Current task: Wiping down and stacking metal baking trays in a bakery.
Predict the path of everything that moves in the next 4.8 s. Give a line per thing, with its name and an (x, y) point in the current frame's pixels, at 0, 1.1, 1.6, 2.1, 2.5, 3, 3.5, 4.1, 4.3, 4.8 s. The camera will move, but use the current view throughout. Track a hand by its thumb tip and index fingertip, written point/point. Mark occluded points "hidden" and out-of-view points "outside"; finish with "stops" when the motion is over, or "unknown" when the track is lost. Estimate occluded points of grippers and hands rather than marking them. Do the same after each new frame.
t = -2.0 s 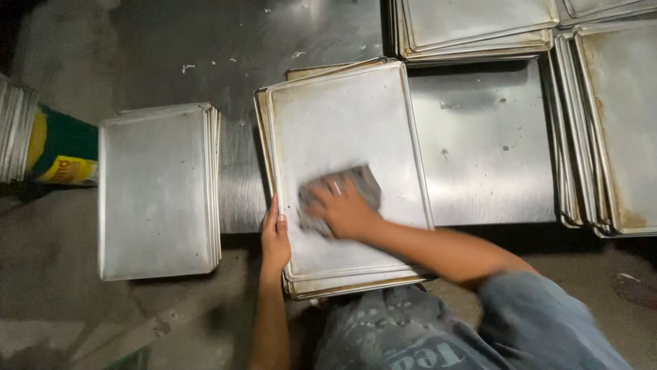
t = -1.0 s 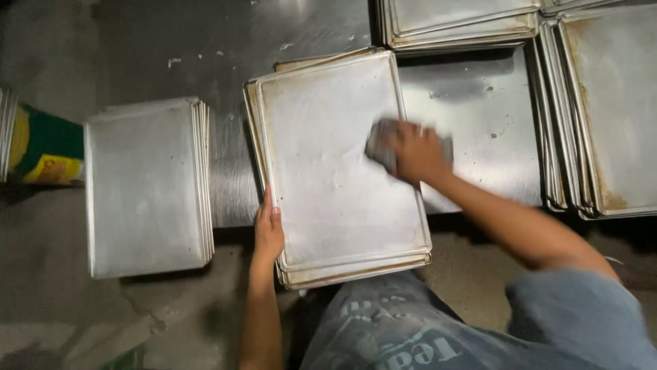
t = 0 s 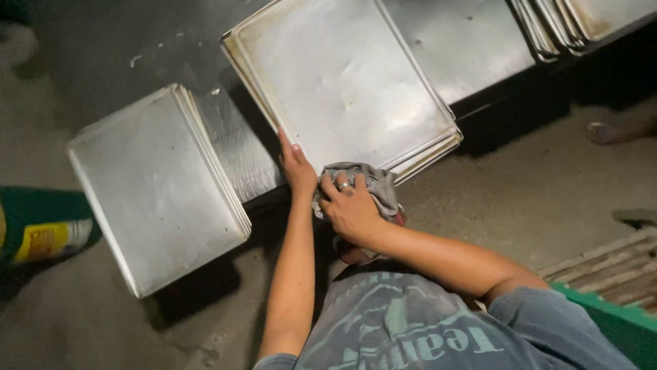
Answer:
gray cleaning rag: (356, 191) (298, 92) (299, 31) (371, 92) (419, 124) (430, 155) (532, 136) (345, 124) (355, 33) (282, 157)
metal baking tray: (339, 87) (334, 103) (327, 106) (326, 100) (326, 112) (330, 115) (266, 151) (331, 145) stops
left hand: (296, 144)/(280, 125) (284, 164)/(271, 150) (284, 163)/(267, 148) (284, 159)/(268, 144) (298, 177)/(278, 163) (363, 216)/(379, 180) (312, 265)/(304, 244) (336, 242)/(303, 216) (333, 236)/(306, 215) (328, 238)/(318, 220)
right hand: (334, 209)/(328, 195) (285, 124)/(270, 111) (280, 48)/(273, 41) (359, 125)/(340, 102) (418, 137)/(402, 115) (425, 159)/(421, 136) (462, 143)/(465, 109) (338, 148)/(318, 127) (340, 51)/(332, 30) (286, 189)/(251, 183)

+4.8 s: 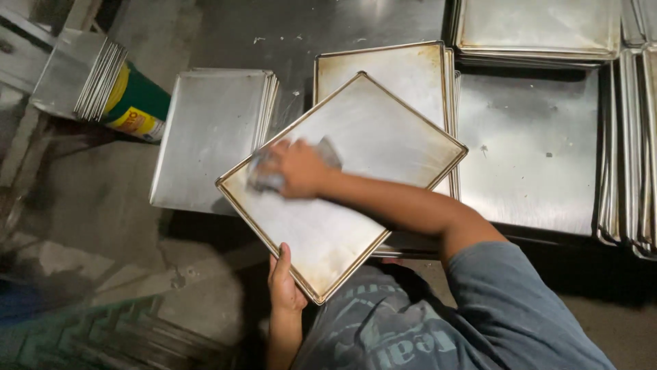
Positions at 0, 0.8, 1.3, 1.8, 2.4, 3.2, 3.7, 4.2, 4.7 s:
gray cleaning rag: (293, 168) (363, 205) (412, 150) (407, 162) (405, 163) (355, 197) (360, 89) (341, 114) (353, 200)
metal baking tray: (340, 183) (342, 183) (292, 199) (180, 141) (201, 150) (198, 136) stops
metal baking tray: (384, 125) (384, 125) (384, 125) (384, 125) (384, 125) (370, 139) stops
left hand: (280, 248)/(289, 231) (276, 243)/(293, 226) (234, 260)/(252, 237) (150, 232)/(150, 233) (185, 218)/(196, 202) (304, 161)/(299, 146) (307, 168)/(305, 152) (304, 166)/(302, 153) (300, 166)/(298, 152)
right hand: (279, 192)/(257, 171) (355, 231)/(333, 207) (398, 169)/(400, 143) (383, 170)/(391, 146) (381, 172)/(387, 150) (339, 227)/(329, 196) (338, 102)/(339, 83) (320, 131)/(314, 113) (342, 226)/(327, 205)

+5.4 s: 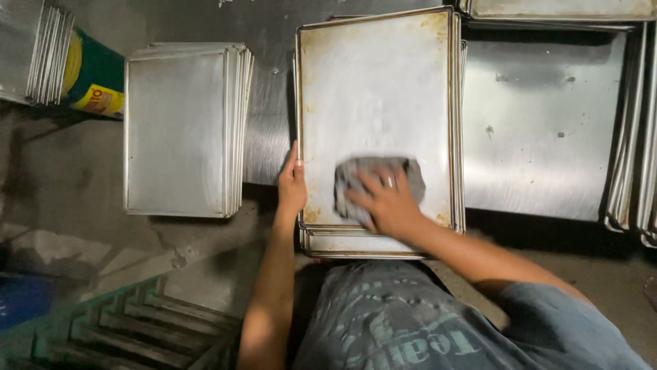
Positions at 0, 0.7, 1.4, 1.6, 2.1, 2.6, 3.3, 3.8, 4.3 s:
gray cleaning rag: (378, 187) (431, 85) (386, 259) (394, 266) (491, 259) (410, 193) (315, 185) (314, 195) hidden
metal baking tray: (377, 123) (374, 123) (336, 170) (340, 179) (233, 156) (316, 188) (356, 160) (353, 158) (353, 150)
left hand: (299, 161)/(295, 143) (298, 161)/(294, 142) (316, 224)/(303, 182) (322, 260)/(351, 229) (245, 268)/(250, 266) (284, 254)/(275, 227) (320, 239)/(332, 242) (318, 241)/(330, 242) (304, 236)/(315, 234)
right hand: (359, 218)/(350, 195) (403, 101)/(403, 82) (382, 274)/(385, 252) (388, 276)/(395, 255) (492, 263)/(504, 254) (407, 203)/(411, 177) (309, 200)/(291, 182) (305, 212)/(291, 188) unknown

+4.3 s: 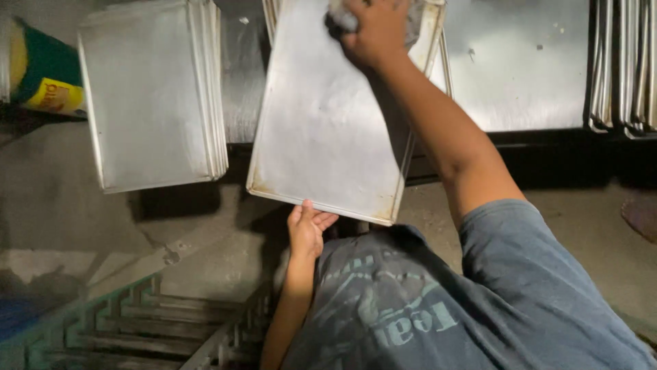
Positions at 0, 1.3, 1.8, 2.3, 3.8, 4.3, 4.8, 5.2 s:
gray cleaning rag: hidden (396, 107) (398, 111) (449, 98) (308, 80) (354, 161) (416, 124) (466, 94)
metal baking tray: (344, 101) (150, 149) (153, 127) (140, 115) stops
metal baking tray: (377, 65) (377, 65) (377, 65) (354, 72) (353, 71) (355, 80) (350, 76) (368, 86)
left hand: (306, 203)/(317, 200) (135, 228)/(141, 209) (173, 205)/(188, 216) (295, 155)/(277, 139) (281, 149)/(276, 129) (279, 154)/(275, 132) (278, 155)/(275, 134) (371, 181)/(346, 135)

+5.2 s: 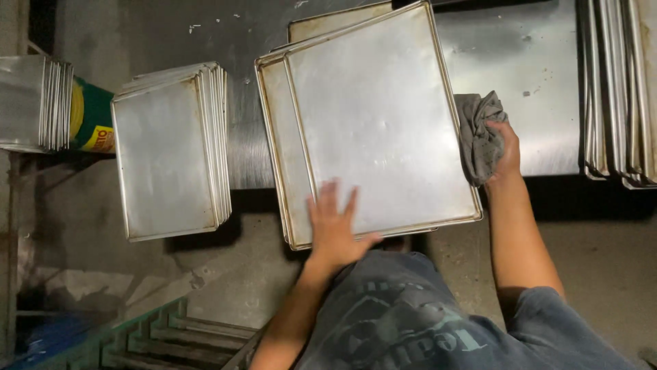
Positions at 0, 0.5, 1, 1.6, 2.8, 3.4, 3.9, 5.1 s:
gray cleaning rag: (480, 136) (497, 125) (313, 215) (301, 151) (263, 264) (293, 261) (433, 146) (389, 155)
metal baking tray: (380, 123) (302, 147) (339, 165) (351, 152) (284, 181) (297, 185) (174, 212) (174, 167)
metal baking tray: (354, 139) (354, 139) (354, 139) (354, 139) (354, 139) (354, 139) (354, 139) (325, 137)
left hand: (375, 228)/(350, 184) (319, 250)/(315, 229) (299, 231)/(301, 216) (313, 234)/(317, 223) (203, 251)/(237, 233) (224, 257)/(239, 229) (173, 315)/(173, 285) (292, 165)/(285, 148)
right hand: (491, 121)/(479, 113) (539, 128)/(515, 85) (311, 229)/(295, 204) (288, 170)/(279, 150) (270, 285)/(242, 261) (302, 286)/(277, 265) (407, 172)/(410, 144) (364, 176)/(362, 147)

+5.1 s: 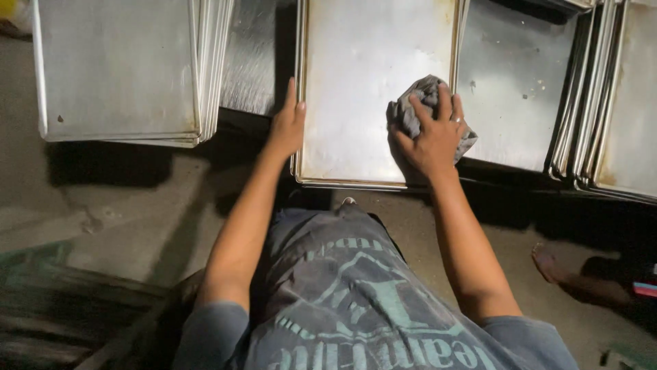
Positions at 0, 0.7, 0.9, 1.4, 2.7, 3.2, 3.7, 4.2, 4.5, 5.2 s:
gray cleaning rag: (434, 118) (378, 147) (357, 162) (371, 2) (380, 80) (371, 156) outside (466, 176) (358, 161) (371, 105)
metal baking tray: (376, 80) (377, 78) (380, 79) (389, 87) (366, 91) (365, 78) (390, 68) (404, 65) (425, 72) (424, 79)
left hand: (300, 106)/(291, 85) (317, 103)/(310, 75) (318, 102)/(314, 76) (327, 104)/(324, 78) (313, 108)/(310, 80) (309, 104)/(305, 76) (315, 101)/(312, 72) (314, 97)/(313, 68) (318, 92)/(320, 65) (309, 101)/(307, 76)
right hand: (394, 135)/(408, 103) (353, 175)/(346, 138) (341, 187)/(329, 152) (344, 23)/outside (372, 95)/(362, 76) (363, 176)/(349, 146) (454, 4)/outside (430, 184)/(439, 152) (339, 177)/(334, 156) (349, 126)/(343, 95)

